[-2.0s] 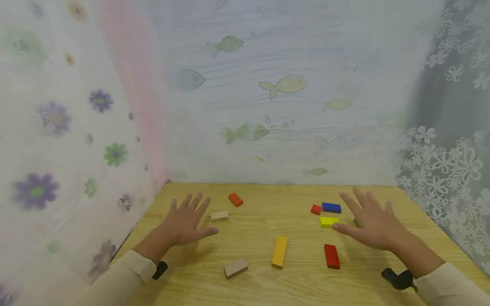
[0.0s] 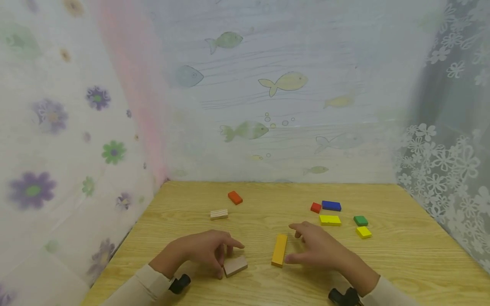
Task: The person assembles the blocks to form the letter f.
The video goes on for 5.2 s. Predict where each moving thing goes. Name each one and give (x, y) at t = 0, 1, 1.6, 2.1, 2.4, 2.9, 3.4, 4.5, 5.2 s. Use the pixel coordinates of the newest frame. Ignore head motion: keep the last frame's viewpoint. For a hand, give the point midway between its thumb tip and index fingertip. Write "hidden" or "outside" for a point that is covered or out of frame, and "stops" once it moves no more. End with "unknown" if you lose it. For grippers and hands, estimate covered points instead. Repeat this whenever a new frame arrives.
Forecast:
plain tan wooden block: (236, 266) (244, 266) (251, 265) (257, 268) (264, 267) (271, 267) (274, 264) stops
long yellow-orange block: (279, 250) (279, 248) (280, 241) (279, 236) stops
left hand: (232, 260) (240, 263) (246, 264) (253, 268) (258, 268) (266, 268) (270, 269) stops
right hand: (284, 241) (279, 249) (280, 240) (278, 234) stops

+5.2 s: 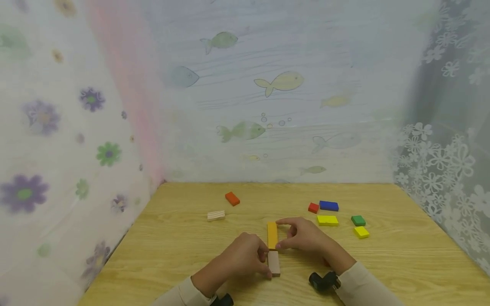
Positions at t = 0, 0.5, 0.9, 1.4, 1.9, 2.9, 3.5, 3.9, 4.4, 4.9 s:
left hand: (270, 267) (266, 271) (268, 268) (269, 267) (269, 267) (270, 264) (271, 263) (271, 263) (272, 264) (267, 245)

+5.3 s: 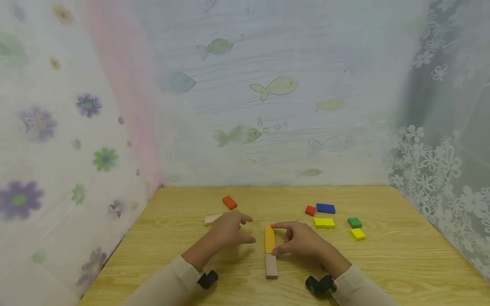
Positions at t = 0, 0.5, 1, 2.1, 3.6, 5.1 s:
red-orange block: (230, 202) (230, 202) (230, 202) (230, 202) (256, 208) (269, 217)
left hand: (253, 231) (242, 211) (235, 201) (227, 202) (253, 207) (264, 215)

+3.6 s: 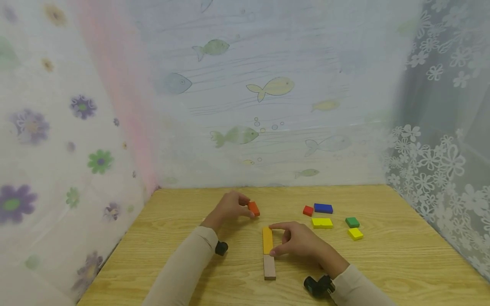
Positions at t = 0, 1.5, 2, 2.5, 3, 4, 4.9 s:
red-orange block: (253, 208) (266, 218) stops
left hand: (251, 208) (262, 216) stops

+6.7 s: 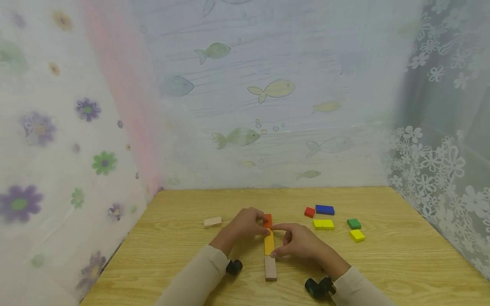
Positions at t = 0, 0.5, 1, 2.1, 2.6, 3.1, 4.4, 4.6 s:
left hand: (268, 228) (268, 238) stops
right hand: (268, 239) (268, 240) (268, 240) (269, 241) (269, 240) (278, 228) (315, 219) (315, 221)

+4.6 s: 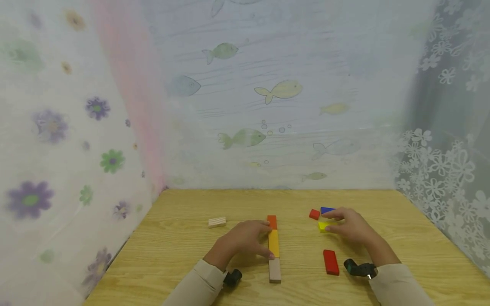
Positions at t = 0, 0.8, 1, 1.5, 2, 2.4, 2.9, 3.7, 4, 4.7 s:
bright yellow rectangular block: (325, 227) (325, 226) (326, 224) (322, 214) (309, 206) (301, 206) (294, 209) (286, 217) stops
right hand: (321, 223) (320, 227) (320, 226) (317, 215) (305, 207) (296, 207) (289, 209) (281, 218) stops

